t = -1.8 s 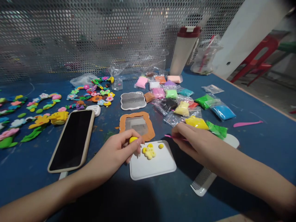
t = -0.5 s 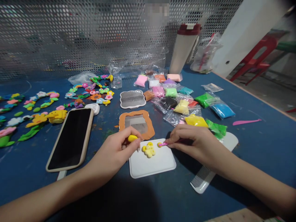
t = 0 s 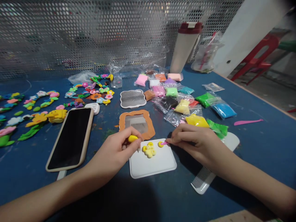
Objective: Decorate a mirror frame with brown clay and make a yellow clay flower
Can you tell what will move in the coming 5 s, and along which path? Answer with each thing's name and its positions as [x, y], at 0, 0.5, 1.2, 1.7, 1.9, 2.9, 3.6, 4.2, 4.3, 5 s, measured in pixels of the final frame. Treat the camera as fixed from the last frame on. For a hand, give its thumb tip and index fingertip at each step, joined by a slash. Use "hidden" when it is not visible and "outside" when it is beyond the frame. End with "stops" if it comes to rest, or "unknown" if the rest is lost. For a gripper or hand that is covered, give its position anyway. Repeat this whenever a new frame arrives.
pink sculpting stick: [165, 144] [175, 139] hidden hidden hidden hidden hidden [178, 149] stops
yellow clay flower: [149, 150] [149, 150] [149, 149] [151, 154] [151, 154] [149, 157] [149, 157] [151, 153] [149, 153] [146, 146]
yellow clay lump: [133, 139] [132, 137] [136, 143] [138, 148] [137, 148] [133, 154] [133, 155] [130, 152] [128, 152] [126, 150]
small yellow clay petal: [160, 144] [161, 144] [162, 147] [163, 143] [160, 148] [153, 153] [153, 155] hidden hidden hidden
left hand: [143, 140]/[142, 144] [141, 138]/[143, 140] [150, 156]/[148, 145] [149, 152]/[149, 149] [149, 152]/[148, 151] [145, 156]/[145, 153] [146, 157]/[146, 154] [148, 155]/[144, 158] [148, 154]/[143, 157] [148, 148]/[145, 160]
right hand: [174, 140]/[171, 149] [180, 138]/[174, 137] [167, 144]/[164, 150] [164, 146]/[158, 146] [160, 149]/[155, 149] [154, 157]/[151, 156] [157, 155]/[153, 158] [153, 145]/[151, 146] [152, 145]/[151, 141] [149, 147]/[144, 135]

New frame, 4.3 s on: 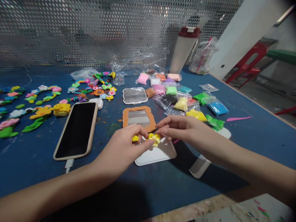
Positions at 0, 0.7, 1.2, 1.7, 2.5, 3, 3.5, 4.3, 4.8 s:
yellow clay flower: [154, 139] [151, 134] [151, 143] stops
yellow clay lump: [135, 139] [133, 137] [137, 132] [141, 126] [154, 128] [151, 126] [147, 130] [133, 123] [134, 124]
left hand: [153, 140]/[149, 144] [153, 134]/[150, 146] [137, 116]/[141, 124] [145, 113]/[146, 127] [156, 134]/[155, 130] [157, 130]/[154, 131] [157, 133]/[153, 137] [146, 120]/[142, 129] [146, 121]/[141, 131]
right hand: [158, 132]/[156, 130] [154, 134]/[150, 124] [158, 140]/[150, 131] [162, 120]/[157, 119] [157, 128]/[155, 130] [157, 129]/[157, 129] [159, 132]/[158, 137] [169, 117]/[167, 118] [166, 123]/[167, 127]

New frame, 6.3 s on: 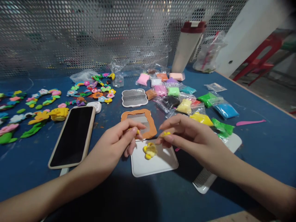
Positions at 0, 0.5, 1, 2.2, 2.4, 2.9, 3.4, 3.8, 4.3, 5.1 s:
pink sculpting stick: [178, 149] [178, 149] [178, 149] [178, 149] [178, 149] [178, 149] [178, 149] [184, 145] [175, 141] [170, 145]
small yellow clay petal: [166, 134] [168, 129] hidden [166, 134] [166, 141] [166, 142] [166, 144] stops
left hand: [138, 128]/[144, 130] [141, 132]/[145, 138] [144, 133]/[144, 133] [143, 131]/[145, 138] [142, 131]/[146, 139] [143, 131]/[145, 139] [144, 132]/[145, 139] [143, 131]/[145, 139] [144, 133]/[146, 141] [146, 134]/[146, 144]
right hand: [164, 138]/[162, 134] [165, 131]/[161, 132] [161, 143]/[159, 142] [163, 137]/[160, 142] [162, 142]/[162, 145] [163, 146]/[160, 149] [168, 148]/[161, 141] [186, 144]/[186, 146] [182, 138]/[183, 143] [173, 142]/[177, 147]

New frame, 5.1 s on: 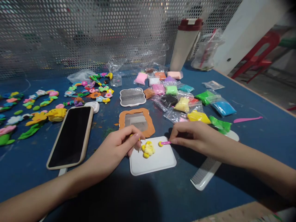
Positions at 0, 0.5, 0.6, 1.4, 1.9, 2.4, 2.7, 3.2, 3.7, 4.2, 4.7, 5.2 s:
pink sculpting stick: [166, 143] [171, 138] [176, 140] hidden hidden hidden [178, 146] stops
yellow clay flower: [148, 149] [148, 149] [148, 149] [148, 149] [147, 152] [147, 152] [150, 151] [155, 150] [154, 149] [155, 149] [154, 150] [156, 151]
yellow clay lump: hidden [131, 135] [130, 134] hidden hidden [134, 144] hidden hidden hidden hidden hidden hidden
small yellow clay petal: [160, 144] [160, 144] [160, 144] [161, 145] [158, 145] [154, 144] [154, 144] [156, 144] hidden hidden hidden hidden
left hand: [143, 133]/[143, 142] [141, 133]/[143, 141] [139, 132]/[142, 138] [147, 158]/[144, 140] [151, 162]/[137, 150] [148, 158]/[144, 143] [154, 160]/[144, 148] [163, 158]/[147, 147] [164, 161]/[152, 141] [161, 157]/[155, 143] [153, 152]/[151, 136] [157, 150]/[152, 152]
right hand: [170, 140]/[174, 145] [177, 137]/[181, 142] [180, 138]/[182, 141] [164, 145]/[161, 150] [155, 141]/[155, 145] [162, 135]/[154, 138] [160, 134]/[153, 133] [162, 137]/[157, 140] [164, 138]/[154, 140] [164, 138]/[153, 137] [161, 146]/[152, 144] [161, 150]/[158, 149]

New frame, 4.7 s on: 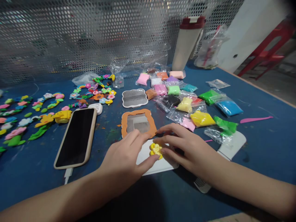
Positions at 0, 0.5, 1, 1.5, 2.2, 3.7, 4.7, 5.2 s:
yellow clay flower: [156, 151] [158, 153] [156, 148] [150, 158] stops
yellow clay lump: hidden hidden [135, 138] [144, 132] [146, 141] hidden hidden hidden
small yellow clay petal: hidden hidden hidden hidden hidden [166, 129] [164, 140] [164, 144]
left hand: [155, 154]/[152, 137] [159, 152]/[154, 154] [149, 134]/[148, 145] [152, 134]/[151, 125] [156, 144]/[156, 127] [145, 138]/[151, 138] [144, 130]/[146, 135] [141, 132]/[143, 141]
right hand: [163, 147]/[154, 146] [163, 152]/[160, 151] [158, 147]/[156, 138] [153, 132]/[150, 126] [153, 135]/[155, 144] [166, 131]/[159, 133] [161, 140]/[161, 142] [158, 150]/[159, 148]

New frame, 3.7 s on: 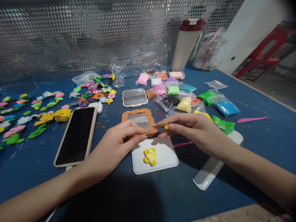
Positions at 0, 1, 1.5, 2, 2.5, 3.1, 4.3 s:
pink sculpting stick: [184, 144] [184, 144] [184, 144] [184, 144] [184, 144] [167, 136] [172, 138]
small yellow clay petal: [166, 127] [165, 138] [164, 143] [161, 142] [160, 141] [160, 141] [164, 139]
left hand: [146, 135]/[152, 136] [145, 128]/[147, 133] [142, 130]/[144, 139] [142, 133]/[144, 143] [143, 135]/[142, 146] stops
right hand: [166, 129]/[159, 130] [161, 138]/[161, 140] [159, 148]/[159, 146] [159, 145]/[154, 144] [178, 145]/[176, 140] [174, 133]/[172, 138] [177, 140]/[175, 141]

